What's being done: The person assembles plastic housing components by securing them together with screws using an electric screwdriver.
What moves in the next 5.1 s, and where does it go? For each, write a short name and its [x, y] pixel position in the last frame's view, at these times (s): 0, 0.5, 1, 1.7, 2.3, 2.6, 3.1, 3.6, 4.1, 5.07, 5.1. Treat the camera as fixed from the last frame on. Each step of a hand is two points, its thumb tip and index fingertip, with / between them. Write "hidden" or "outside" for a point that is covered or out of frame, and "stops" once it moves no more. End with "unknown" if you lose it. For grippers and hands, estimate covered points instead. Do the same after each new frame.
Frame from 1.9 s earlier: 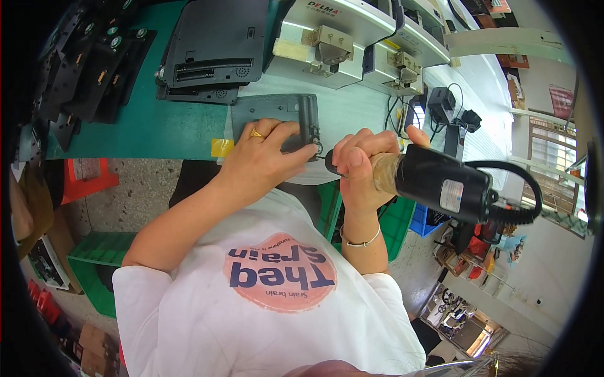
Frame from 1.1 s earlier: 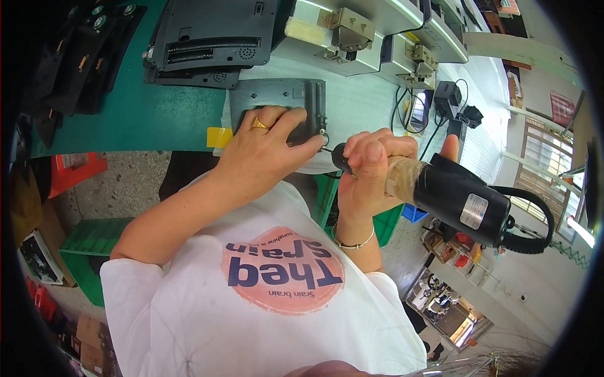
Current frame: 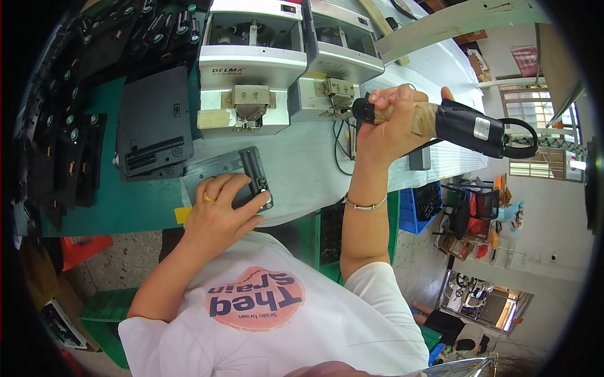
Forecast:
black electric screwdriver with taped grip: [439, 121] [424, 118] [431, 117] [425, 87] [363, 170] [349, 174] [338, 190] [347, 188] [357, 185] [321, 192] [319, 192]
right hand: [403, 88]/[448, 90] [380, 84]/[428, 77] [390, 85]/[438, 80] [382, 75]/[415, 52] [306, 186]/[346, 102] [296, 188]/[334, 110] [284, 204]/[323, 126] [298, 192]/[347, 123] [316, 184]/[371, 120] [256, 199]/[295, 142] [255, 200]/[292, 143]

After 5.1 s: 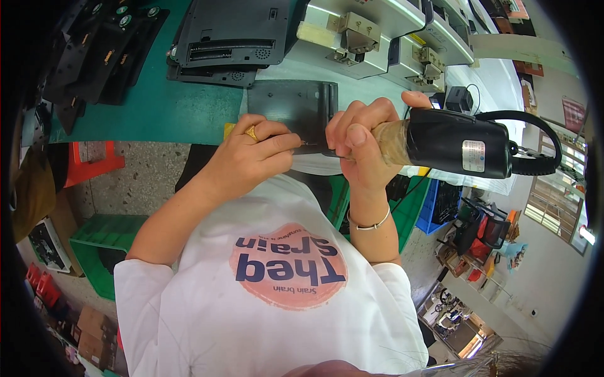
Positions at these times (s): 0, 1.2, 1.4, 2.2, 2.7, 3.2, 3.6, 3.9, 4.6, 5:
black electric screwdriver with taped grip: [423, 141] [397, 119] [399, 119] [399, 151] [441, 190] [425, 183] [412, 162] [399, 156] [384, 148] [381, 166]
left hand: [281, 166]/[277, 162] [284, 158]/[282, 153] [285, 156]/[283, 151] [291, 154]/[287, 149] [288, 156]/[285, 152] [287, 160]/[285, 156] [278, 157]/[282, 140] [278, 156]/[282, 136] [281, 159]/[281, 137] [285, 159]/[286, 135]
right hand: [348, 129]/[407, 85] [305, 122]/[334, 94] [308, 115]/[366, 65] [314, 124]/[365, 108] [396, 168]/[464, 133] [344, 162]/[416, 119] [333, 140]/[399, 100] [308, 137]/[370, 94] [291, 143]/[359, 97] [292, 146]/[361, 112]

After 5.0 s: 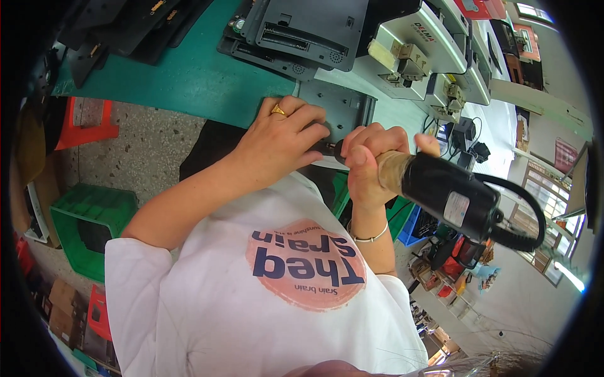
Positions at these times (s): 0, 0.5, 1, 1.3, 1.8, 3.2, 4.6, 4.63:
black electric screwdriver with taped grip: [423, 182] [418, 183] [467, 194] [469, 185] [469, 182] [445, 175] [436, 179] [435, 179]
black plastic housing plate with round speaker: [331, 116] [332, 109] [321, 115] [315, 113] [317, 118] [377, 132] [333, 120] [333, 121]
left hand: [313, 158]/[322, 136] [312, 153]/[321, 132] [310, 159]/[337, 125] [304, 155]/[329, 109] [306, 184]/[322, 97] [371, 174]/[387, 174] [315, 166]/[325, 155] [316, 165]/[323, 155]
right hand: [345, 149]/[414, 135] [343, 145]/[403, 136] [456, 173]/[485, 163] [464, 165]/[485, 156] [462, 168]/[482, 147] [416, 166]/[432, 149] [422, 189]/[445, 136] [419, 189]/[443, 135]

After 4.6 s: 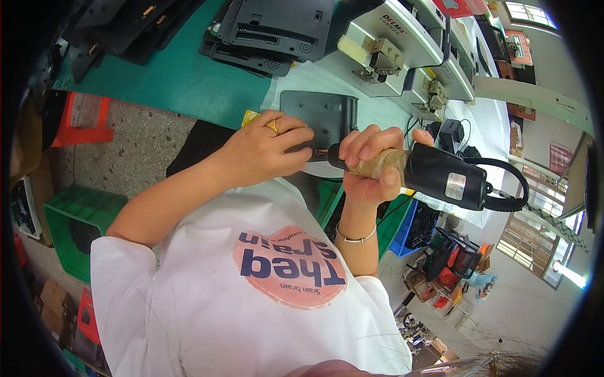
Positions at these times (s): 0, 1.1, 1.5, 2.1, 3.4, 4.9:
black electric screwdriver with taped grip: [412, 169] [416, 175] [466, 201] [442, 172] [436, 168] [433, 167]
black plastic housing plate with round speaker: [316, 124] [316, 122] [328, 131] [348, 116] [285, 14] [285, 14]
black plastic housing plate with round speaker: outside outside outside outside outside [100, 9]
left hand: [295, 166]/[302, 155] [291, 159]/[299, 152] [285, 154]/[324, 151] [316, 110]/[327, 102] unknown
right hand: [393, 178]/[419, 125] [385, 160]/[434, 131] [479, 198]/[496, 180] [436, 153]/[452, 140] [428, 149]/[445, 137] [427, 149]/[442, 136]

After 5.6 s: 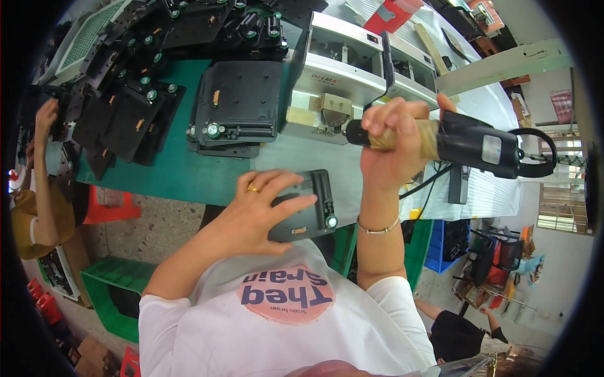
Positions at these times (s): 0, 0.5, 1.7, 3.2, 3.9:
black electric screwdriver with taped grip: [439, 140] [428, 129] [412, 88] [403, 197] [393, 204]
black plastic housing plate with round speaker: [297, 205] [298, 188] [293, 185] stops
left hand: [284, 243]/[312, 201] [288, 225]/[312, 191] [282, 221]/[299, 195] [308, 220]/[324, 208] [308, 218]/[323, 208]
right hand: [406, 118]/[446, 92] [390, 105]/[431, 80] [347, 93]/[371, 52] [367, 191]/[405, 151] [341, 188]/[383, 168]

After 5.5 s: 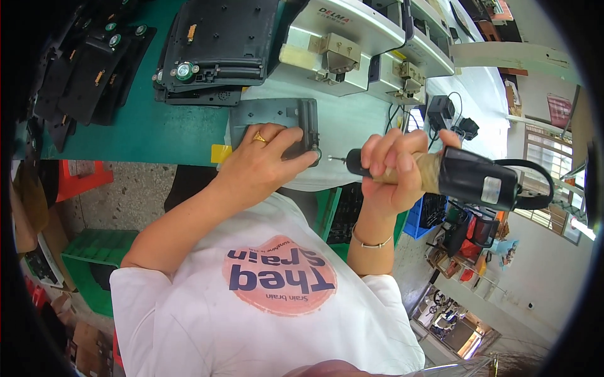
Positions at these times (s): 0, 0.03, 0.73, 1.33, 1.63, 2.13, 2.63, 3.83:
black electric screwdriver with taped grip: [436, 174] [434, 177] [416, 192] [415, 194] [415, 195] [415, 196] [413, 197] [411, 192]
left hand: [289, 167]/[311, 157] [288, 166]/[310, 157] [289, 168]/[309, 157] [293, 168]/[311, 158] [307, 164]/[316, 154] [308, 159]/[309, 156] [311, 162]/[313, 155] [304, 161]/[314, 156]
right hand: [408, 157]/[451, 123] [404, 165]/[446, 130] [369, 175]/[421, 145] [377, 172]/[442, 143] [376, 176]/[437, 147] [376, 178]/[438, 150] [378, 179]/[442, 152] [364, 166]/[431, 149]

